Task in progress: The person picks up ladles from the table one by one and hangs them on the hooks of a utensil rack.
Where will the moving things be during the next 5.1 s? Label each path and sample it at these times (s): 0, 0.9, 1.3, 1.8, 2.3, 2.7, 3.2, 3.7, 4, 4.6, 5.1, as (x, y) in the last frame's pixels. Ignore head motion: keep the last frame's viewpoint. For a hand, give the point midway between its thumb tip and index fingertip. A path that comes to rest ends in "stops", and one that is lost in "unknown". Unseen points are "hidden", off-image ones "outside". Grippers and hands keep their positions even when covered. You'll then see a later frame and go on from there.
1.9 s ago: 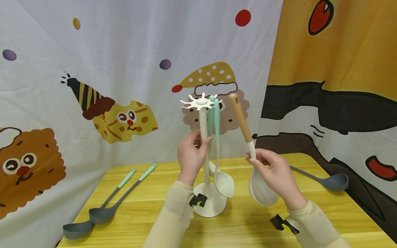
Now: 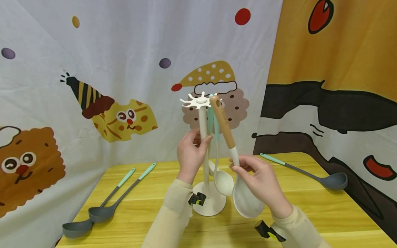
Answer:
white ladle with wooden handle: (234, 154) (229, 158) (227, 157) (224, 154) (225, 155) (225, 155) (225, 155) (233, 136) stops
right hand: (233, 165) (227, 169) (225, 167) (223, 166) (222, 166) (223, 166) (228, 165) (236, 162) (240, 163) (252, 163) (260, 164)

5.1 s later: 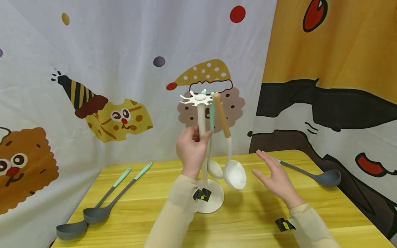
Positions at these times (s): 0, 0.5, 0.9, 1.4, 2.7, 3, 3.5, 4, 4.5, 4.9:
right hand: (256, 163) (261, 163) (265, 164) (270, 162) (281, 163) (284, 163) (288, 163) (290, 164) (296, 169) (299, 170)

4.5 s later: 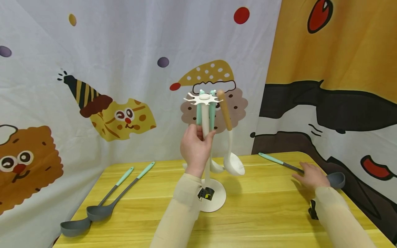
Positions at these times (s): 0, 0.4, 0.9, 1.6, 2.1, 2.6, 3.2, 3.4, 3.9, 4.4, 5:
grey ladle with mint handle: (304, 172) (304, 173) (303, 173) (302, 178) (297, 175) (292, 173) (286, 168) (285, 166) (284, 166) (280, 161) (276, 155)
right hand: (300, 170) (302, 172) (301, 174) (303, 178) (297, 176) (292, 174) (287, 170) (288, 169) (286, 168) (284, 166) (279, 160)

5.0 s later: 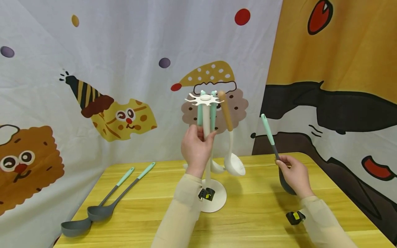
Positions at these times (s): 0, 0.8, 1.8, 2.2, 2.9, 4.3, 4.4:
grey ladle with mint handle: (277, 155) (269, 146) (255, 143) (248, 144) (239, 145) (226, 150) (226, 150)
right hand: (280, 160) (270, 154) (255, 153) (248, 154) (239, 156) (226, 161) (226, 160)

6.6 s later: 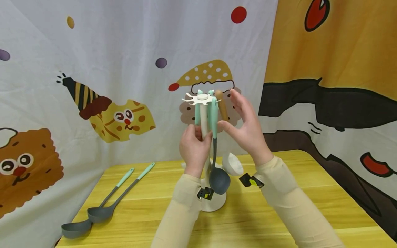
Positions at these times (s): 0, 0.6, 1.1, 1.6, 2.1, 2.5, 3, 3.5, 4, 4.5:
left hand: (208, 132) (207, 133) (207, 132) (207, 132) (207, 133) (206, 133) (207, 140) (206, 149) (197, 155) (186, 161)
right hand: (227, 106) (223, 93) (217, 93) stops

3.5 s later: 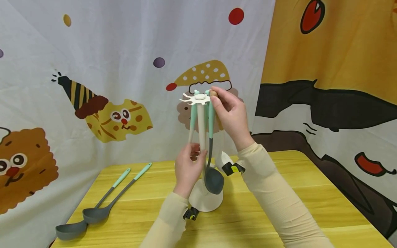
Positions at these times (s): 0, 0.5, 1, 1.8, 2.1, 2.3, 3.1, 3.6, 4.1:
left hand: (204, 149) (195, 155) (183, 161) (166, 167) (162, 168) (161, 169) (153, 171) (147, 175) (140, 177)

